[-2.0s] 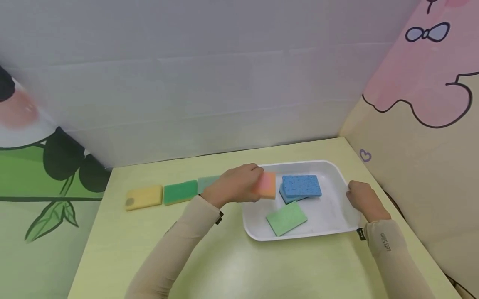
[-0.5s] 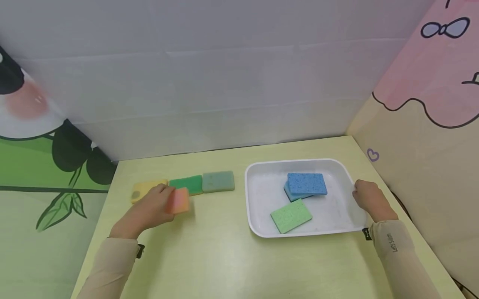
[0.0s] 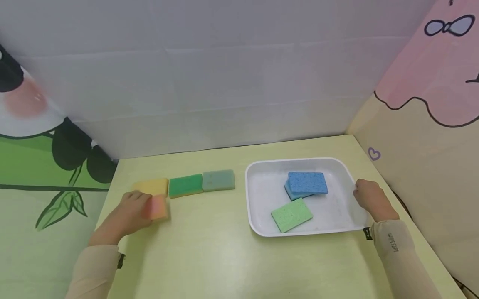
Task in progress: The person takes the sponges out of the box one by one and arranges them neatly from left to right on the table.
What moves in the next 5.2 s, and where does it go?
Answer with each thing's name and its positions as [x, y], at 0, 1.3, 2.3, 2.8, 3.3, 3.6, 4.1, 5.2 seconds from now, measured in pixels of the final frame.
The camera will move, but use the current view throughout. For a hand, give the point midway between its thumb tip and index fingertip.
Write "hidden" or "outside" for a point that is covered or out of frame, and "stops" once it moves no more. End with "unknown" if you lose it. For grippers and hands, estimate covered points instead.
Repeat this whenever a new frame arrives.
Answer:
left hand: [146, 208] [145, 209] [154, 201] [172, 200] [210, 188] [230, 191] [255, 195] [285, 212]

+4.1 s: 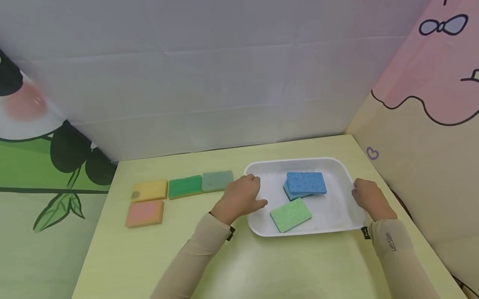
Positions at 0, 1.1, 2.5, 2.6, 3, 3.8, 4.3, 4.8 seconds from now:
light green sponge: [290, 215] [295, 215] [296, 213] [297, 214] [295, 211] [273, 201] [241, 193] [215, 195]
left hand: [254, 195] [284, 212] [284, 222] [284, 222] [280, 217] [258, 204] [227, 197] [205, 196]

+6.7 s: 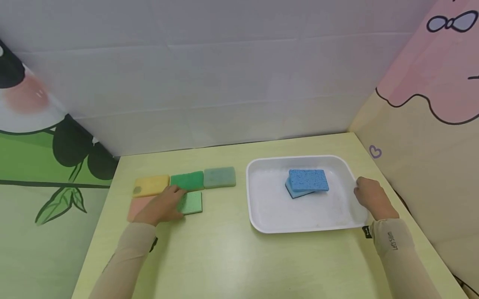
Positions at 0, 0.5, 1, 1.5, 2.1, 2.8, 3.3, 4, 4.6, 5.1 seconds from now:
left hand: [180, 203] [180, 203] [189, 202] [197, 196] [230, 189] [270, 181] [287, 181] [300, 182] [301, 183] [296, 184]

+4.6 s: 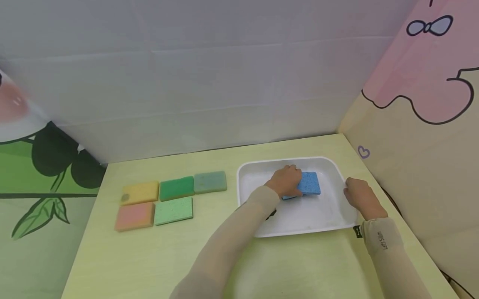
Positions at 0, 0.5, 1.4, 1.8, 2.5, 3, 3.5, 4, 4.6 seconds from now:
speckled blue sponge: [304, 184] [299, 184] [256, 181] [234, 182] [210, 191] [215, 199] [214, 202] stops
left hand: [292, 185] [286, 186] [245, 184] [224, 183] [202, 193] [207, 200] [206, 203] stops

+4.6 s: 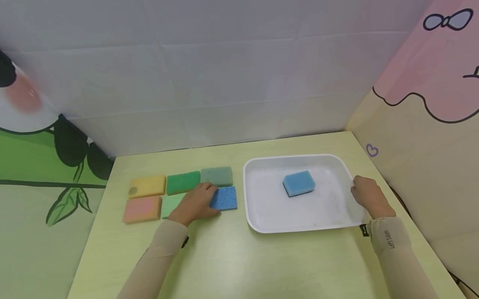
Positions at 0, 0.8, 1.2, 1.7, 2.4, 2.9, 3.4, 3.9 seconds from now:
left hand: [212, 199] [226, 189] [246, 183] [274, 181] [293, 185] stops

